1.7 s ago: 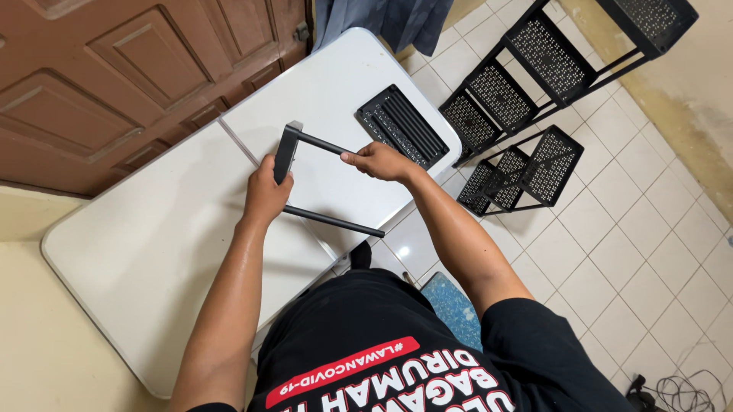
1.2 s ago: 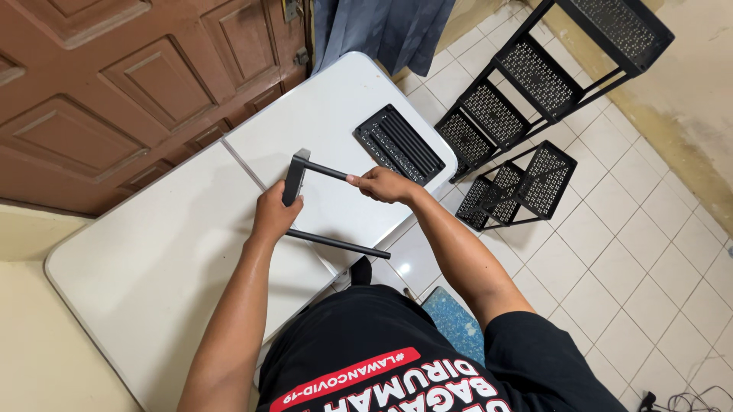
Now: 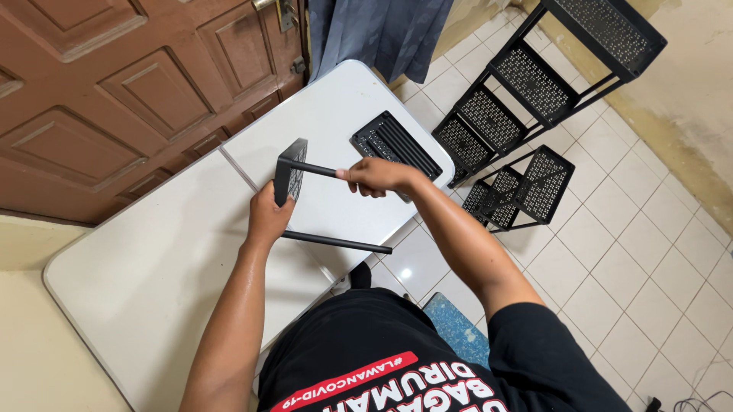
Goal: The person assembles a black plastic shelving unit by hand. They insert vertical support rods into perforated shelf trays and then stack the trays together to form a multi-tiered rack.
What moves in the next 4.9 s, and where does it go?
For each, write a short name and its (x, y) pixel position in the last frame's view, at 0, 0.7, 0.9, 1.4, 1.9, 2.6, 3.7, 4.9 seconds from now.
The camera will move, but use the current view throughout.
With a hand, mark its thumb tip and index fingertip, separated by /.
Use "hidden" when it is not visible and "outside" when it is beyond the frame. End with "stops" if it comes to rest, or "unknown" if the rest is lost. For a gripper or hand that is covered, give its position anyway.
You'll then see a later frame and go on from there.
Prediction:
left hand: (290, 196)/(288, 192) (292, 195)/(288, 191) (294, 195)/(286, 178) (294, 200)/(273, 161) (296, 195)/(276, 155) (291, 190)/(269, 156) (285, 202)/(265, 160) (289, 206)/(274, 165)
right hand: (336, 174)/(359, 192) (326, 178)/(348, 179) (337, 174)/(356, 193) (335, 182)/(357, 184) (341, 174)/(362, 196) (337, 181)/(360, 183) (332, 182)/(356, 187) (334, 183)/(354, 204)

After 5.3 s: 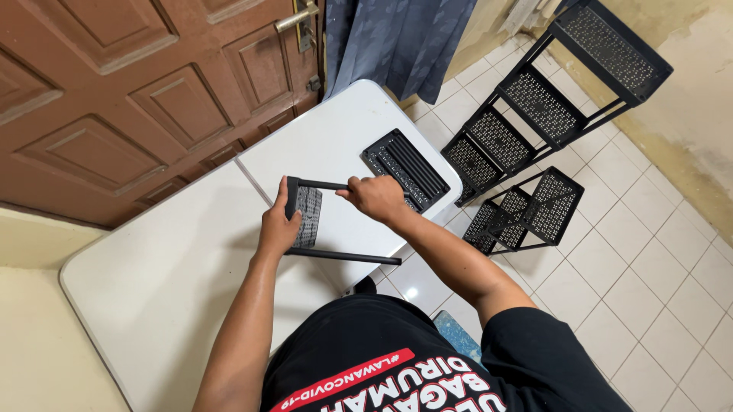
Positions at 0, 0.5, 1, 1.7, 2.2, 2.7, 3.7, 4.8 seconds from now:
black perforated shelf tray: (305, 214) (296, 200) (299, 205) (304, 203) (296, 200) (293, 203) (290, 201) (292, 210)
right hand: (339, 196)/(359, 194) (339, 188)/(355, 209) (335, 193)/(353, 191) (328, 184)/(344, 186) (342, 192)/(357, 213) (333, 196)/(353, 194) (338, 191)/(351, 203) (331, 204)/(341, 201)

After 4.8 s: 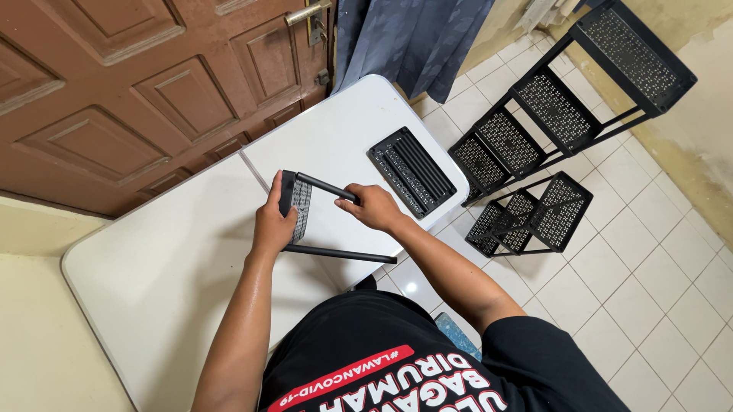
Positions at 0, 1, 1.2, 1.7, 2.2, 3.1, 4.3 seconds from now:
black perforated shelf tray: (297, 207) (292, 206) (297, 196) (321, 173) (327, 168) (316, 165) (292, 198)
black support rod: (346, 196) (382, 179) (391, 177) (394, 180) (387, 170) (403, 180) (403, 180)
black support rod: (339, 254) (339, 247) (343, 239) (360, 217) (363, 215) (367, 216) (354, 208)
left hand: (294, 210)/(277, 171) (292, 208)/(273, 172) (298, 202)/(281, 167) (319, 181)/(306, 146) (325, 178)/(314, 144) (323, 173)/(305, 134) (299, 208)/(299, 194)
right hand: (336, 203)/(347, 200) (389, 196)/(394, 190) (403, 199)/(407, 192) (411, 202)/(408, 188) (400, 194)/(402, 186) (357, 224)/(364, 219) (343, 203)/(360, 222)

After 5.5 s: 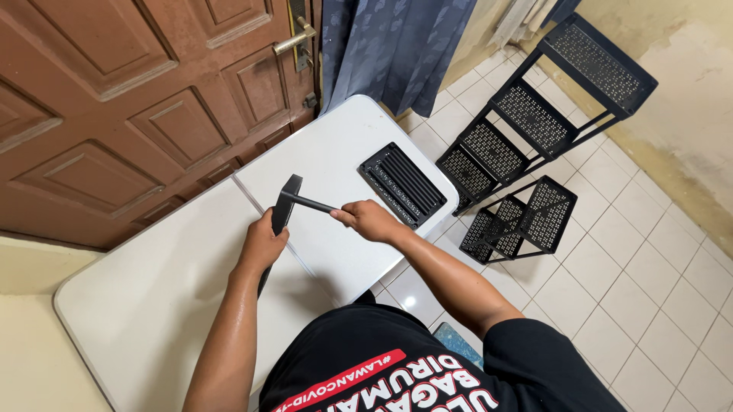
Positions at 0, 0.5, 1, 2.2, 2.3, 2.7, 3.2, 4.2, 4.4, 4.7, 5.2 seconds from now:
black perforated shelf tray: (279, 219) (282, 218) (282, 221) (282, 224) (282, 225) (282, 232) (281, 233) (300, 234) (304, 232) (308, 220) (316, 208)
black support rod: (338, 214) (343, 221) (342, 214) (337, 220) (337, 219) (342, 216) (343, 213) (381, 188) (389, 189) (393, 185) (379, 175)
left hand: (287, 228)/(284, 217) (288, 228)/(285, 217) (290, 228)/(285, 218) (289, 233)/(284, 220) (288, 232)/(284, 222) (286, 231)/(282, 223) (288, 232)/(285, 225) (303, 232)/(299, 223) (306, 228)/(302, 217) (310, 218)/(308, 209) (318, 208)/(315, 202)
right hand: (331, 213)/(347, 227) (336, 212)/(346, 239) (333, 219)/(350, 228) (333, 218)/(347, 241) (332, 218)/(345, 238) (330, 224)/(344, 221) (336, 219)/(346, 222) (397, 212)/(399, 205) (414, 214)/(419, 209) (414, 216)/(417, 212) (394, 190)/(398, 185)

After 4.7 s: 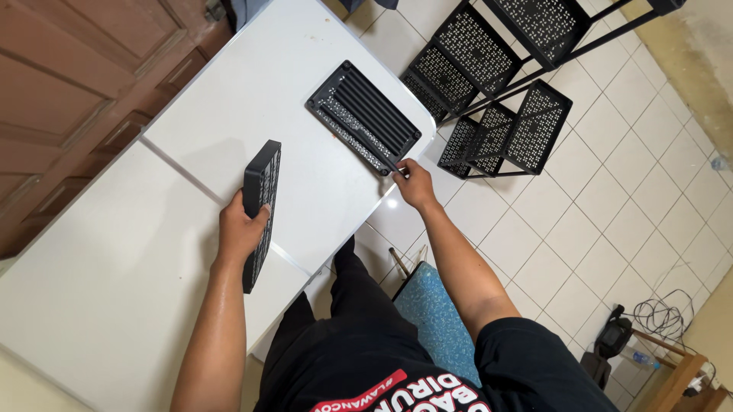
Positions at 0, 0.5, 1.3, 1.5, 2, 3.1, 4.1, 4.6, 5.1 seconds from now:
black perforated shelf tray: (265, 207) (269, 193) (280, 185) (282, 180) (278, 196) (300, 176) (285, 125) (267, 88) (265, 72)
black support rod: (369, 135) (351, 121) (344, 122) (351, 123) hidden hidden hidden hidden hidden
left hand: (267, 205)/(262, 191) (276, 187)/(271, 177) (286, 178)/(281, 164) (293, 194)/(291, 171) (299, 235)/(322, 218) (225, 224)/(219, 209) (242, 174)/(233, 164) (233, 137)/(224, 125) (239, 120)/(228, 107)
right hand: (395, 174)/(399, 167) (370, 139)/(375, 132) (360, 138)/(363, 136) (361, 146)/(351, 150) (343, 195)/(349, 187) (378, 165)/(368, 151) (343, 112)/(347, 89) (323, 76)/(327, 53) (313, 57)/(319, 33)

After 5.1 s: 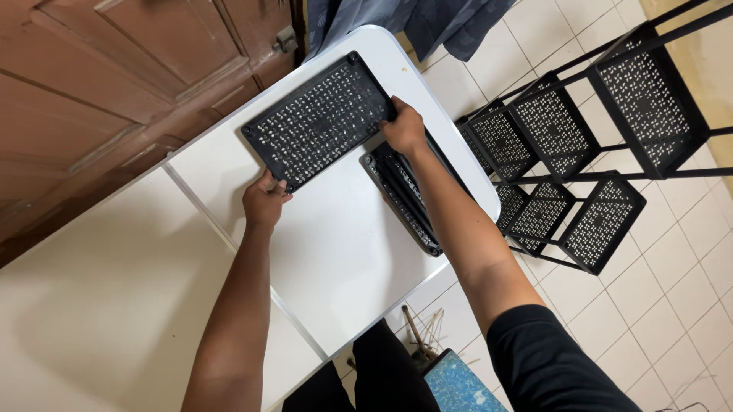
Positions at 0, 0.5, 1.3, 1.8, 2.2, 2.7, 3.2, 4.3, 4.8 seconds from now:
black perforated shelf tray: (320, 122) (315, 114) (305, 95) stops
left hand: (283, 182)/(273, 163) (291, 179)/(278, 153) (311, 252)/(301, 225) (395, 361)/(391, 327) outside/(445, 384) outside/(514, 391) outside/(595, 381) (669, 324)/(682, 298) (664, 265)/(670, 243)
right hand: (383, 124)/(396, 96) (369, 120)/(388, 91) (418, 238)/(425, 213) (488, 331)/(500, 302) (526, 384)/(547, 360) outside/(595, 400) outside/(648, 401) (682, 356)/(697, 344) (695, 310)/(706, 305)

